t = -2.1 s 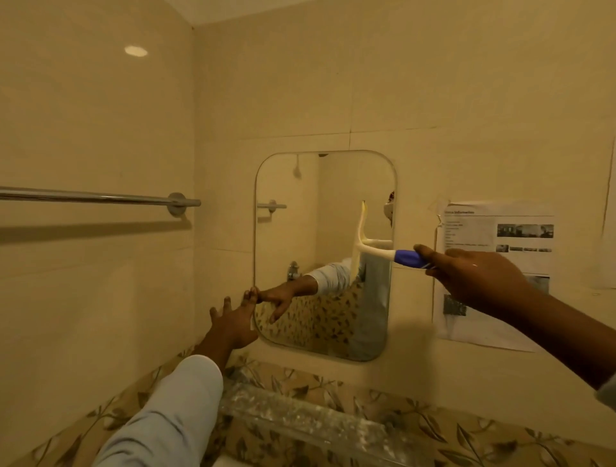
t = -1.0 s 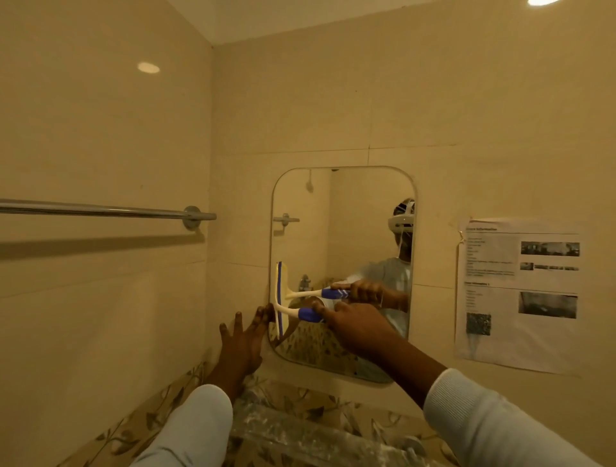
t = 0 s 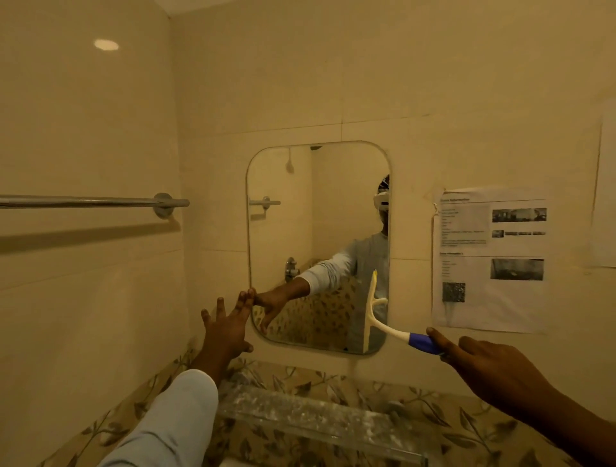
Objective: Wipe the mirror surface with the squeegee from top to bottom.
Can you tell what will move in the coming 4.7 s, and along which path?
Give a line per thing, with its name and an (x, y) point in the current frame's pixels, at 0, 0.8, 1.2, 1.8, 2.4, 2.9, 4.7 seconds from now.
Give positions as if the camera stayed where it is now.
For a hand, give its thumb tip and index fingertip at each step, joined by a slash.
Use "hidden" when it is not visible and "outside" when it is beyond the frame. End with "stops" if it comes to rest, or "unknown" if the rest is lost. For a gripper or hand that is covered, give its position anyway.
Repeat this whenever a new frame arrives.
white squeegee with blue handle: (399, 335) (280, 339) (331, 352) (399, 374) (302, 249) (310, 189) (371, 285)
right hand: (469, 400)/(438, 331) (320, 353)/(305, 317) (370, 378)/(353, 338) (465, 466)/(436, 386) (330, 288)/(330, 249) (333, 222)/(338, 189) (372, 326)/(372, 327)

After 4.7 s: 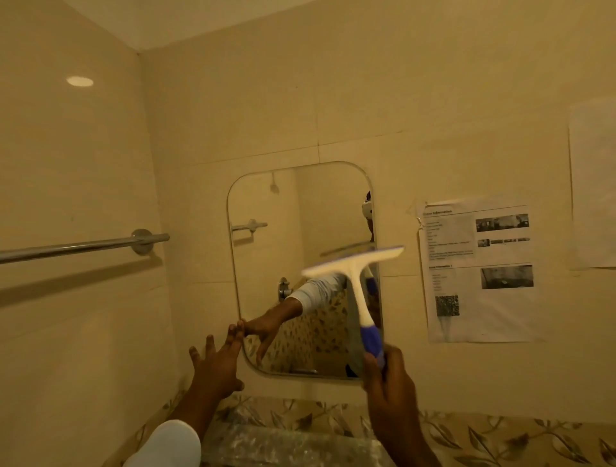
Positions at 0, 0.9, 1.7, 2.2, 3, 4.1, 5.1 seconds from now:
white squeegee with blue handle: (363, 308) (303, 218) (320, 394) (318, 355) (335, 292) hidden (278, 300)
right hand: (367, 353)/(368, 354) (305, 241)/(301, 254) (312, 426)/(313, 434) (314, 363)/(302, 369) (333, 313)/(324, 317) unknown

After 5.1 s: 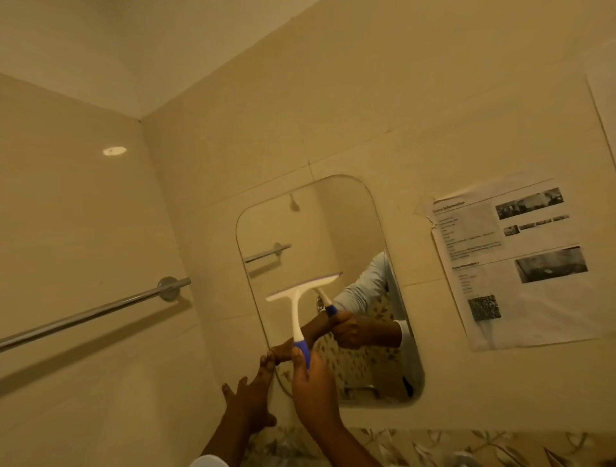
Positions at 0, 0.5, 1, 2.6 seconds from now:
white squeegee with blue handle: (296, 328) hidden hidden (289, 370)

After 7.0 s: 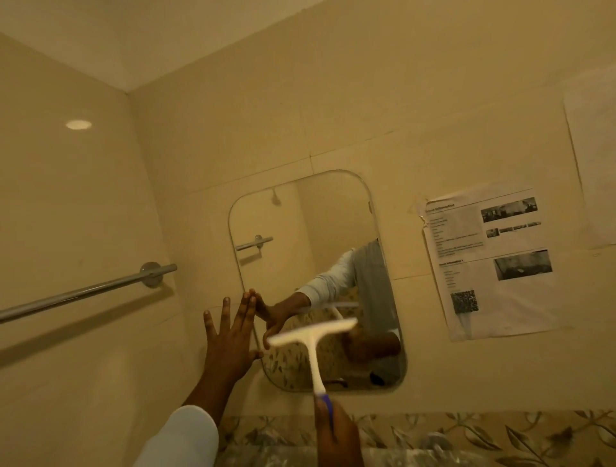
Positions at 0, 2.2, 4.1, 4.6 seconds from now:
white squeegee with blue handle: (317, 376) hidden (373, 372) (332, 228)

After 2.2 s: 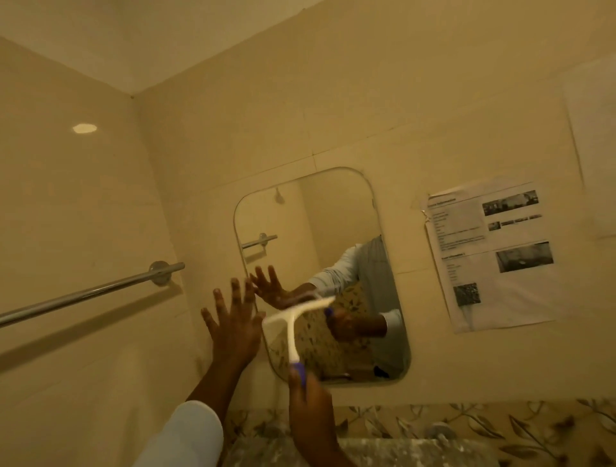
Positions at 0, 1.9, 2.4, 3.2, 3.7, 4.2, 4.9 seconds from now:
white squeegee with blue handle: hidden (377, 364) (335, 224) (364, 309) (383, 381) (386, 384) (391, 387)

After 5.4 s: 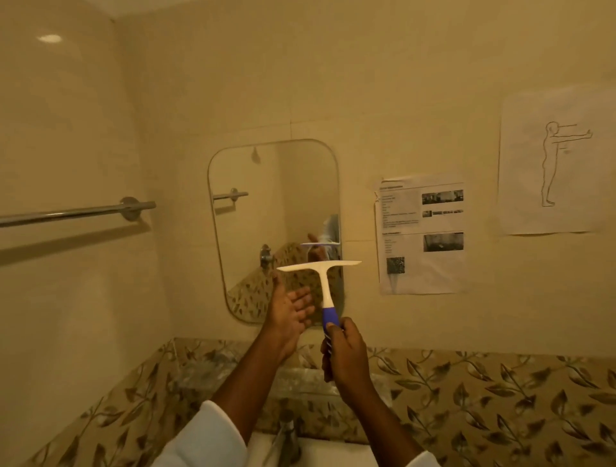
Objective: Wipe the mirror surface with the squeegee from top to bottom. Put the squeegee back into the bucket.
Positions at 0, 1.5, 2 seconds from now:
white squeegee with blue handle: (326, 295) (524, 437) outside
left hand: (280, 273)/(313, 290) (398, 333)/(377, 287) outside/(461, 434)
right hand: (329, 327)/(326, 334) outside outside

